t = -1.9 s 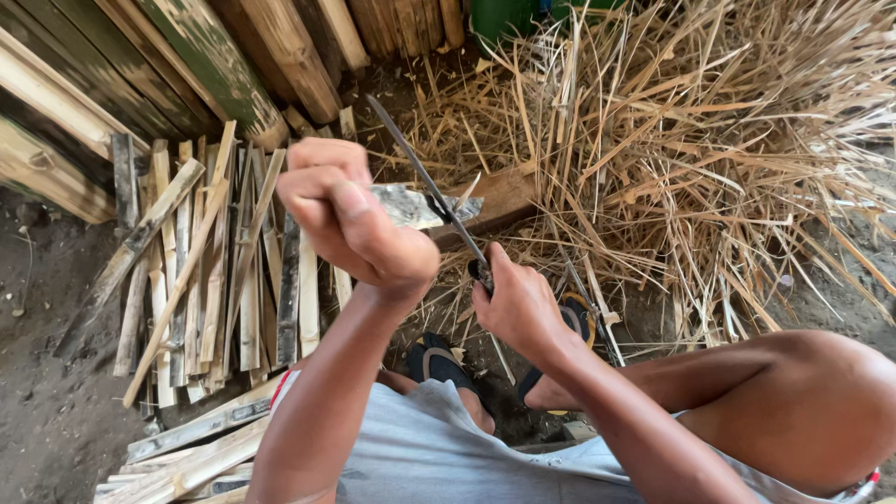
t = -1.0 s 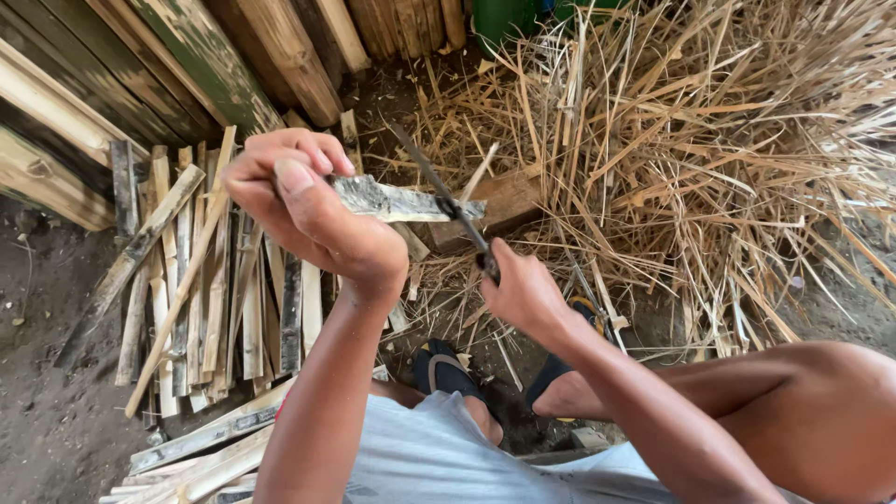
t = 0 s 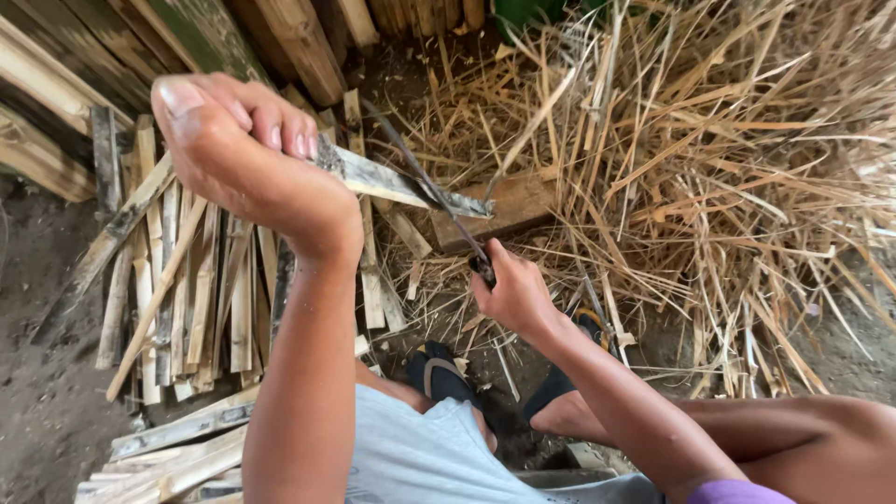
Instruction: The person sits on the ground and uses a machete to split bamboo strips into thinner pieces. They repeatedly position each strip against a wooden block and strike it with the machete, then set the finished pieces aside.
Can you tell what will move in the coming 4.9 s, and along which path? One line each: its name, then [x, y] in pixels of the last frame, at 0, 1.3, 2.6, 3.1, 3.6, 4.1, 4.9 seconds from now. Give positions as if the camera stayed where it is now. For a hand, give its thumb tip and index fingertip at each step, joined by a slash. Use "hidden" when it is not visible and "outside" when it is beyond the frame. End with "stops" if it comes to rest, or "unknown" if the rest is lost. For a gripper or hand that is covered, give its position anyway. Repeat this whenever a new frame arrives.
machete: [437, 200] [423, 207] [428, 211] [489, 216] [499, 208] [501, 224] [523, 233]
weathered gray bamboo strip: [343, 169] [440, 255] [355, 197] [352, 189] [341, 172] [347, 181] [366, 194]
left hand: [187, 112]/[257, 141] [362, 241]/[384, 252] [231, 178]/[263, 183] [220, 146]/[254, 157] [197, 129]/[235, 147] [207, 122]/[247, 141] [208, 114]/[309, 138]
right hand: [482, 276]/[491, 263] [486, 315]/[504, 287] [475, 285]/[487, 253] [500, 261]/[513, 228] [508, 254]/[518, 226] [518, 269]/[528, 237] [540, 284]/[546, 269]

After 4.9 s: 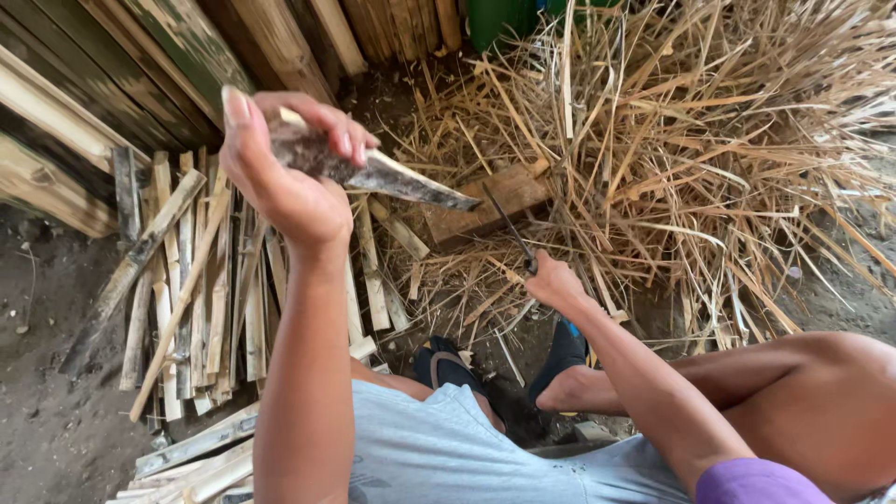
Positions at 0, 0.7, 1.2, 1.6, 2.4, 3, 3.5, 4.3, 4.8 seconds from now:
machete: [511, 228] [433, 195] [482, 225] [419, 197] [482, 220] [510, 250] [510, 233] [431, 183] [482, 227]
weathered gray bamboo strip: [364, 169] [377, 175] [347, 175] [347, 168] [303, 173] [330, 175] [351, 171] [375, 145] [352, 139]
left hand: [233, 102]/[314, 124] [290, 112]/[338, 163] [210, 113]/[265, 149] [214, 110]/[289, 159] [130, 122]/[193, 144] [184, 109]/[250, 141] [221, 107]/[276, 142] [356, 93]/[313, 102] [332, 89]/[293, 100]
right hand: [531, 275]/[536, 260] [489, 283]/[504, 271] [508, 268]/[513, 251] [472, 285]/[484, 272] [499, 264]/[506, 245] [515, 289]/[529, 264] [523, 279]/[529, 263] [473, 273]/[487, 253] [511, 282]/[513, 271]

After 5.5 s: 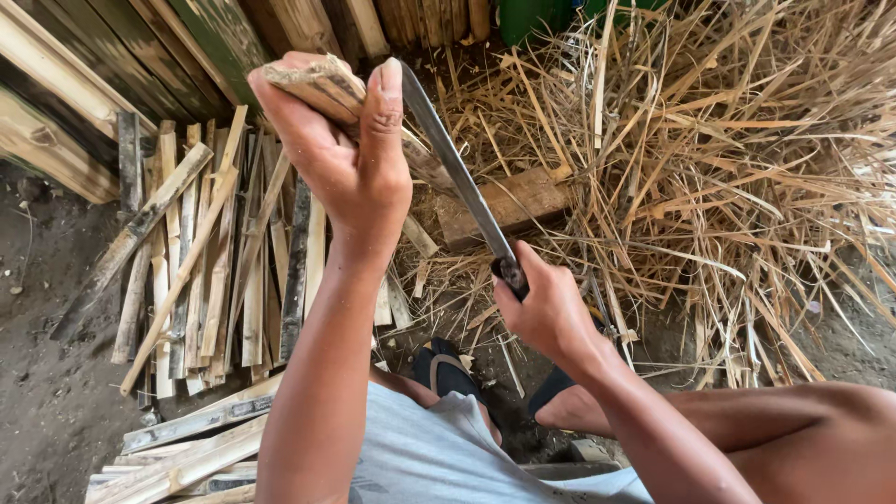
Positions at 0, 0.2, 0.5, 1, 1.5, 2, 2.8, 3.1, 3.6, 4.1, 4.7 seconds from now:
machete: [462, 182] [472, 203] [477, 203] [494, 231] [561, 225] [537, 253] [418, 210] [425, 203] [409, 199] [475, 236] [463, 218]
weathered gray bamboo strip: [399, 137] [389, 139] [386, 137] [390, 135] [493, 251] [383, 136] [357, 186] [344, 180] [347, 166] [345, 164] [362, 167]
left hand: [384, 77]/[332, 73] [369, 68]/[317, 65] [362, 64]/[311, 60] [331, 52]/[297, 46] [480, 176]/[496, 175] [428, 118]/[430, 129] [290, 133]/[311, 152] [270, 116]/[300, 143] [280, 113]/[303, 133] [267, 111]/[303, 142] [303, 114]/[320, 154]
right hand: [496, 279]/[508, 263] [497, 272]/[505, 261] [504, 274]/[511, 266] [507, 286]/[516, 281] [555, 292]/[572, 278] [538, 314]/[548, 297] [473, 288]/[479, 275] [477, 282]/[480, 263] [466, 279]/[475, 256] [488, 274]/[499, 253] [481, 269]/[492, 256]

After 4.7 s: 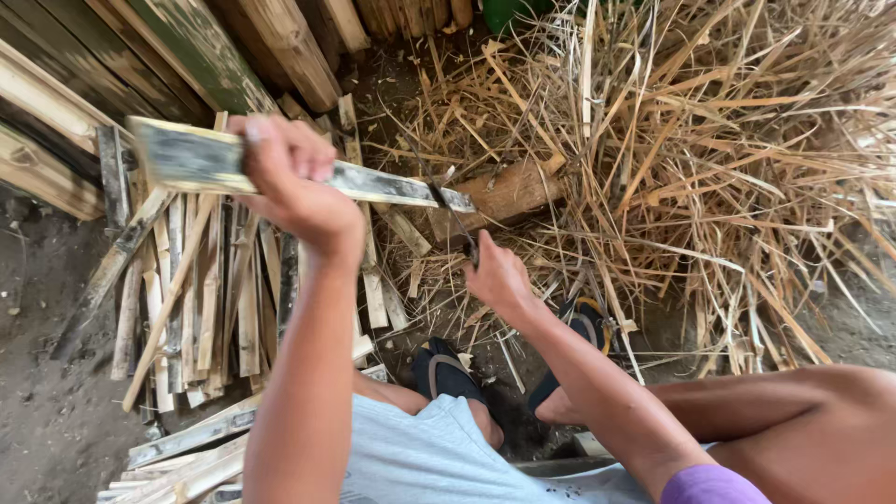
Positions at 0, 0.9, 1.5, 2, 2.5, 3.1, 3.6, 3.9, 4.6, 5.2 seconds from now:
machete: [448, 213] [457, 190] [513, 235] [488, 224] [461, 201] [489, 223] [497, 241] [453, 152] [490, 214] [473, 193]
weathered gray bamboo strip: [329, 174] [323, 168] [336, 154] [336, 168] [335, 157] [316, 171] [328, 127] [383, 101] [341, 91] [352, 94]
left hand: [261, 124]/[285, 163] [248, 108]/[271, 144] [261, 111]/[304, 106] [267, 98]/[305, 146] [312, 106]/[327, 152] [257, 100]/[269, 140] [328, 92]/[312, 99] [416, 94]/[383, 73] [347, 51]/[245, 28] [351, 45]/[300, 29]
right hand: [468, 263]/[479, 250] [473, 254]/[484, 243] [521, 277]/[528, 265] [495, 275]/[501, 259] [496, 279]/[507, 262] [511, 275]/[523, 239] [525, 291]/[530, 280] [499, 265]/[509, 256] [513, 265]/[523, 235] [502, 260]/[511, 252]

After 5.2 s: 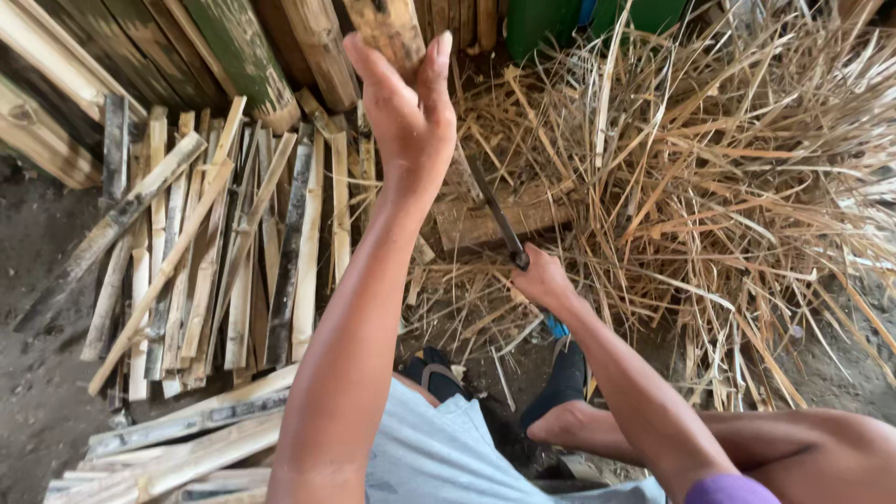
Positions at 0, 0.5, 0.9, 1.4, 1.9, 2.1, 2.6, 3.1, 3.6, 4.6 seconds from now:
machete: [494, 207] [482, 205] [501, 224] [454, 208] [190, 409] [188, 422] [296, 276] [336, 247] [365, 226] [518, 231]
weathered gray bamboo strip: [420, 91] [403, 106] [417, 103] [350, 151] [154, 458] [171, 457] [174, 448] stops
pale bamboo strip: [340, 224] [340, 224] [340, 224] [340, 224] [340, 224] [340, 224] [340, 224] [196, 204] [273, 222] [455, 196]
left hand: [436, 45]/[384, 24] [407, 39]/[315, 21] [408, 33]/[315, 15] [343, 120]/[302, 121] [203, 457]/[193, 472] [210, 444]/[163, 489] [292, 309]/[285, 303] [326, 276]/[305, 267] [359, 277]/[340, 261] [432, 156]/[451, 148]
right hand: [513, 275]/[522, 268] [511, 273]/[528, 244] [515, 283]/[525, 265] [469, 279]/[473, 267] [268, 426]/[264, 406] [257, 431]/[253, 408] [324, 326]/[332, 319] [362, 298]/[378, 291] [391, 287]/[407, 283] [533, 295]/[548, 285]

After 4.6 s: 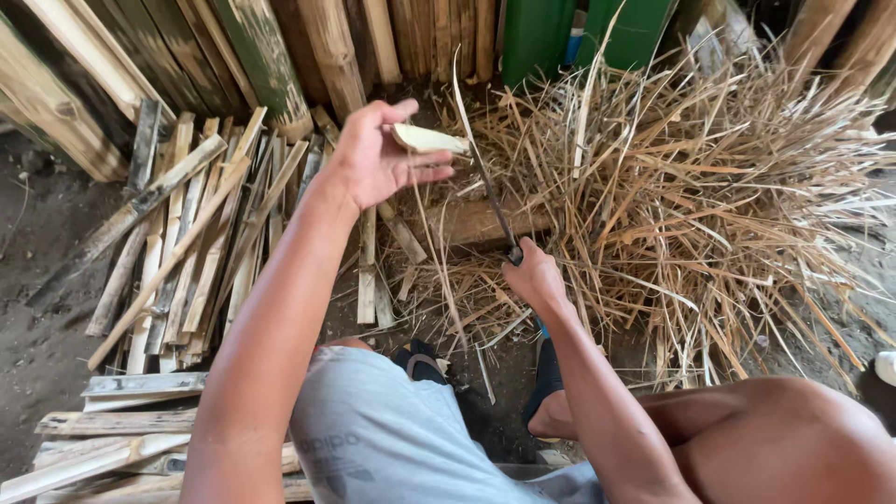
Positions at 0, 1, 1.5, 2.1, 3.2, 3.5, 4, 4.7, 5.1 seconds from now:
machete: [494, 203] [509, 207] [500, 203] [486, 167] [451, 160] [437, 169] [445, 169] [420, 165] [448, 190]
pale bamboo strip: [427, 140] [428, 138] [436, 111] [441, 120] [439, 147] [433, 143] [428, 140] [417, 138] [400, 135]
left hand: [409, 107]/[429, 110] [414, 24]/[422, 36] [416, 42]/[418, 38] [413, 74]/[416, 74] [402, 111]/[394, 113] [389, 111]/[379, 108] [380, 99]/[369, 97] [376, 101]/[359, 99] [352, 86]/[329, 81]
right hand: [507, 263]/[521, 255] [508, 259]/[523, 249] [501, 257]/[515, 251] [498, 253]/[512, 251] [481, 255]/[499, 235] [490, 265]/[503, 254] [485, 266]/[502, 235] [471, 276]/[484, 262] [469, 260]/[482, 241]

